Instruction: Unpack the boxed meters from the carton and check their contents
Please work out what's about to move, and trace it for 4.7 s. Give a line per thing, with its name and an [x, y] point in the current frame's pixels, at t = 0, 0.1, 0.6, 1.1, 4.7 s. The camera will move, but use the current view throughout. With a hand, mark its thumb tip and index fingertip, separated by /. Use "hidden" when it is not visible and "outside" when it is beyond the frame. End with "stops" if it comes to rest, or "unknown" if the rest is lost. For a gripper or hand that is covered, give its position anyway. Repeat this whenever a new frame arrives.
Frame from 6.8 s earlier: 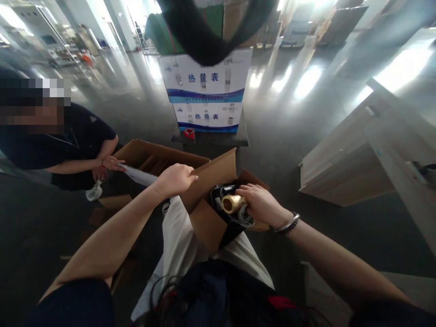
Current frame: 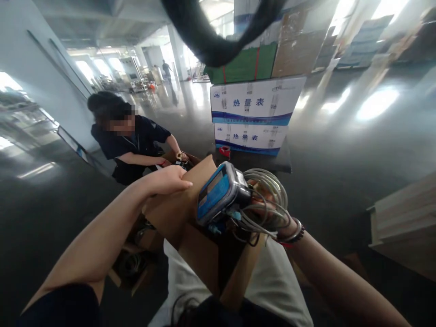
small brown cardboard box: [204, 236] [194, 227] hidden hidden hidden
blue heat meter with brass pipe and cables: [232, 200] [235, 205] [221, 243] [219, 246] hidden
left hand: [191, 185]/[183, 190] [183, 187]/[178, 192] [190, 201]/[185, 205] [197, 234]/[207, 216] [201, 184]/[194, 178]
right hand: [244, 204]/[239, 197] [242, 205]/[242, 201] [217, 237]/[214, 240] [216, 239]/[208, 236] [201, 183]/[199, 182]

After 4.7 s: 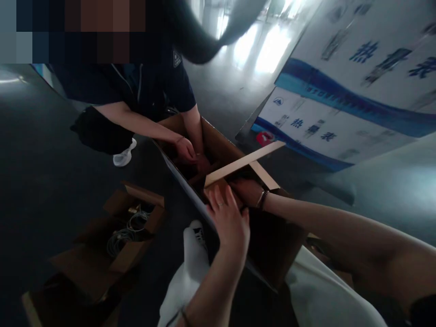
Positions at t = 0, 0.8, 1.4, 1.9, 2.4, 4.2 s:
small brown cardboard box: [238, 182] [241, 186] [237, 175] [413, 325] hidden hidden
blue heat meter with brass pipe and cables: hidden [309, 173] [251, 184] [398, 251] hidden hidden
left hand: [245, 210]/[232, 190] [221, 201]/[215, 193] [221, 202]/[218, 200] unknown
right hand: [234, 194]/[227, 190] [315, 177]/[309, 177] [265, 186]/[260, 170] [424, 270]/[407, 243] unknown

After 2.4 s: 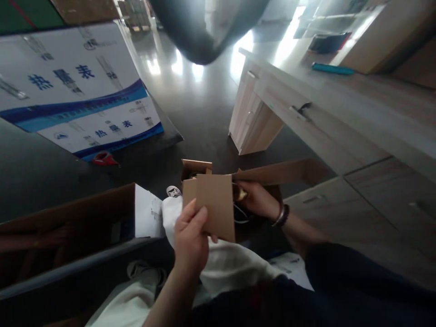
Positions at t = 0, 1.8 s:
left hand: [206, 209]/[208, 202] outside
right hand: [233, 199]/[225, 191] [80, 251]/[68, 258]

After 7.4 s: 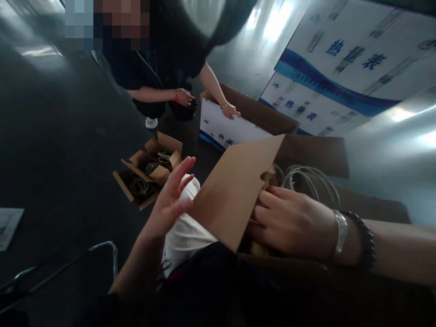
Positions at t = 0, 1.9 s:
small brown cardboard box: [266, 200] [244, 201]
blue heat meter with brass pipe and cables: [286, 200] [270, 191]
left hand: [223, 229]/[221, 175] [223, 197]/[221, 202]
right hand: [243, 216]/[253, 223] [271, 182]/[263, 174]

